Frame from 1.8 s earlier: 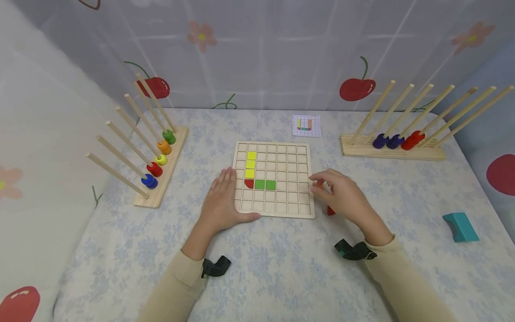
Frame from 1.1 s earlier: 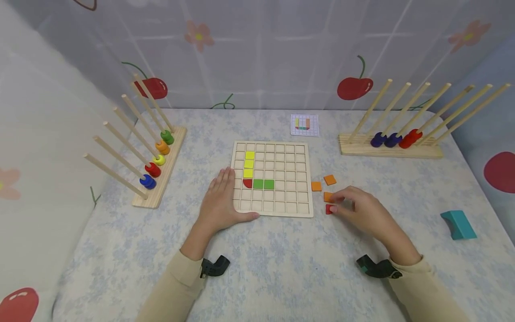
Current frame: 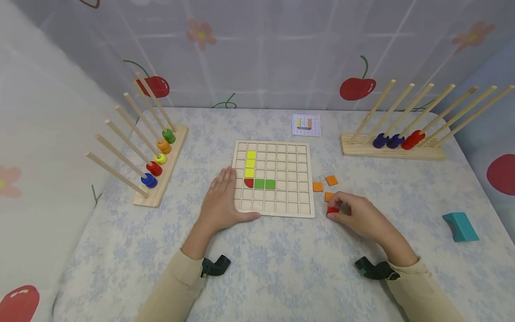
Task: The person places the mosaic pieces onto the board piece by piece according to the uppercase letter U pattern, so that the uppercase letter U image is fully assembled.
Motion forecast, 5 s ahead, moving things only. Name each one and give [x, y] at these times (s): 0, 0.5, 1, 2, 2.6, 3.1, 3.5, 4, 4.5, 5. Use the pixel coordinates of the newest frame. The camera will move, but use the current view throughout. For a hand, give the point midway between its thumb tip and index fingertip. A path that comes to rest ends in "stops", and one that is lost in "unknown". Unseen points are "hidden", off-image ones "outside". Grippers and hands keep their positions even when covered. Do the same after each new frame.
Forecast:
red quarter-circle tile: [332, 210] [317, 192] [289, 182] [281, 185] stops
orange square tile: [329, 197] [329, 197] [329, 197] [329, 197] [329, 197] [329, 197] [329, 197] [330, 196] [328, 189] [294, 175]
right hand: [331, 212] [314, 196] [287, 185] [279, 189] [310, 183] [330, 189] [331, 193] [330, 197] [326, 191] [295, 176]

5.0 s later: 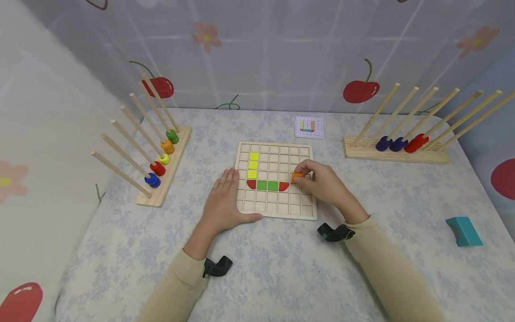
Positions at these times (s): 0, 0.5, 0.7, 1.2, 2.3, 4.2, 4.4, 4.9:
orange square tile: [297, 177] [284, 176] stops
orange square tile: [320, 189] [320, 189] [320, 189] [320, 189] [320, 189] [320, 180] [313, 177] [298, 169]
right hand: [297, 178] [284, 176] [284, 176] [284, 176] [318, 181] [319, 182] [313, 177] [298, 169]

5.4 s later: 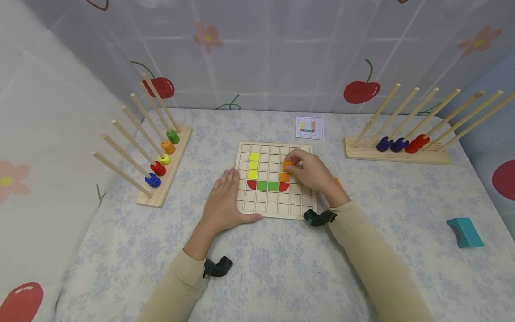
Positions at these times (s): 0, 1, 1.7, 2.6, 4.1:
orange square tile: [337, 181] [337, 181] hidden [334, 182] [297, 159]
right hand: [287, 165] [285, 168] [321, 173] [335, 180] [297, 160]

